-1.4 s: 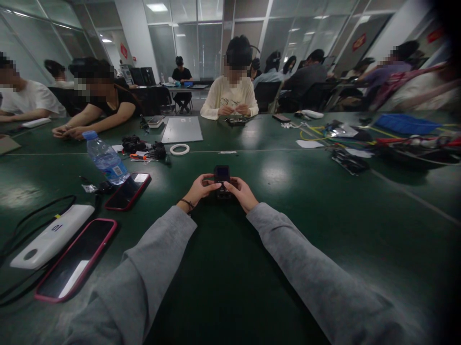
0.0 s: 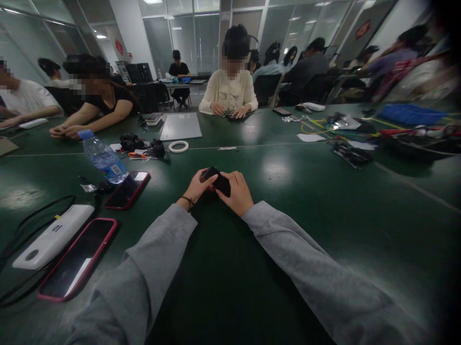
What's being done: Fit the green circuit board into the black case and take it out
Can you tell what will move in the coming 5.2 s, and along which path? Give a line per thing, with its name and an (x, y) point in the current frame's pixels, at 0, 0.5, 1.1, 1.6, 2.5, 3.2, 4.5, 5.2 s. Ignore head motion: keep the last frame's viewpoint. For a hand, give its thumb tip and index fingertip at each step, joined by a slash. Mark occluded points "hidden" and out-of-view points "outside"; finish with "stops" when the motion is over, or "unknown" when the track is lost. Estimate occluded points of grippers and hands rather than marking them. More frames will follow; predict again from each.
black plastic case: (219, 182) (218, 183) (223, 179) (225, 173) (222, 171) (229, 167) (228, 176) (245, 172)
green circuit board with small screen: (221, 177) (221, 177) (222, 177) (216, 176) (214, 175) (214, 176) (207, 178) (208, 178)
left hand: (216, 176)/(212, 170) (213, 176)/(209, 167) (215, 176)/(213, 170) (213, 172)/(216, 172) (214, 171)/(219, 171) (206, 168)/(217, 170) (198, 170)/(212, 169) (198, 170)/(212, 169)
right hand: (220, 190)/(220, 174) (240, 169)/(233, 173) (231, 173)/(224, 173) (223, 179)/(229, 169) (219, 183)/(227, 171) (227, 177)/(236, 167) (234, 181)/(233, 173) (243, 175)/(236, 175)

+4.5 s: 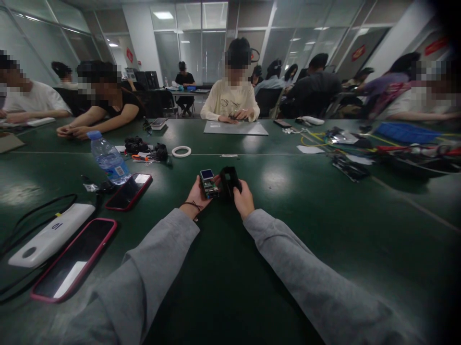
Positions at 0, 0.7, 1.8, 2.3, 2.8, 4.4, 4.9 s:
black plastic case: (230, 182) (247, 179) (260, 175) (312, 188) (371, 203) (386, 209) (386, 209)
left hand: (200, 174)/(214, 174) (200, 175)/(214, 175) (200, 175)/(214, 174) (200, 175)/(213, 174) (199, 175)/(213, 175) (212, 185)/(216, 183) (222, 197)/(222, 189)
right hand: (235, 187)/(234, 179) (244, 182)/(237, 182) (263, 174)/(267, 172) unknown

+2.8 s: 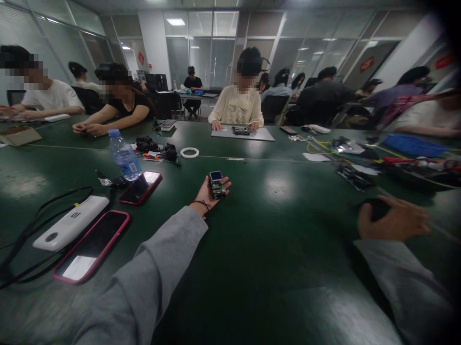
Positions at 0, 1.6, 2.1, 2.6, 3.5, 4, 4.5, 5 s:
black plastic case: (376, 209) (390, 212) (390, 212) (342, 195) (230, 186) (231, 185) (232, 190) (237, 196)
green circuit board with small screen: (218, 185) hidden hidden hidden (224, 185) (225, 183) (225, 184) (229, 190)
left hand: (209, 175)/(223, 176) (222, 185)/(225, 183) (231, 197)/(230, 190) (231, 191)/(230, 186) (227, 191)/(224, 181) (226, 188)/(224, 180) (227, 191)/(223, 180) (231, 197)/(225, 182)

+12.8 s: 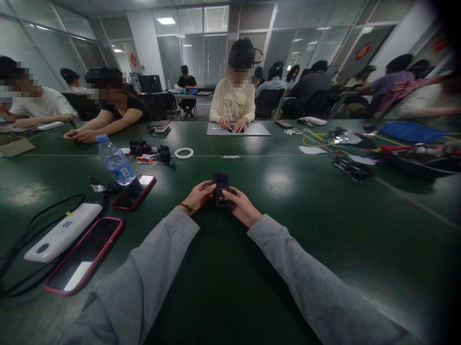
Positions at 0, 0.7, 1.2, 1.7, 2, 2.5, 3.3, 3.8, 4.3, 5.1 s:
left hand: (215, 186)/(216, 182) (211, 181)/(214, 183) (214, 185)/(217, 183) (215, 187)/(217, 184) (217, 193)/(218, 183) (217, 192)/(218, 183) (215, 185)/(217, 185) (213, 185)/(216, 186) (213, 185)/(215, 185) (206, 178)/(218, 183)
right hand: (226, 193)/(224, 187) (224, 192)/(222, 186) (219, 195)/(220, 184) stops

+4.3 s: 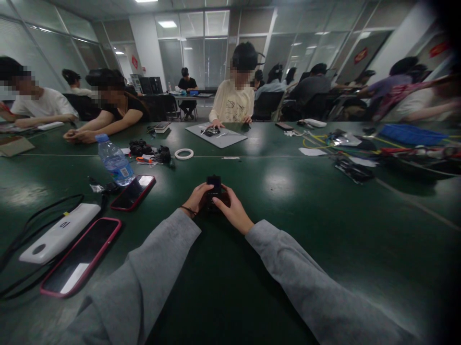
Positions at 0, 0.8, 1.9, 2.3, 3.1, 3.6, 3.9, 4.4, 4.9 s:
black plastic case: (214, 192) (215, 192) (216, 191) (216, 191) (225, 185) (219, 193) (212, 191) (212, 198) (230, 185)
green circuit board with small screen: (214, 189) (215, 189) (217, 189) (216, 189) (224, 183) (220, 185) (218, 187) (217, 193) hidden
left hand: (213, 185)/(215, 185) (207, 178)/(218, 183) (210, 180)/(217, 182) (209, 180)/(217, 183) (212, 180)/(218, 184) (211, 183)/(215, 186) (205, 178)/(214, 181) (200, 179)/(222, 192) (206, 176)/(219, 183)
right hand: (215, 199)/(219, 185) (217, 198)/(220, 184) (218, 196)/(222, 185) (219, 195)/(222, 186) (230, 189)/(234, 181) (217, 201)/(221, 186) (228, 191)/(228, 184) (225, 188)/(209, 191) (225, 188)/(236, 181)

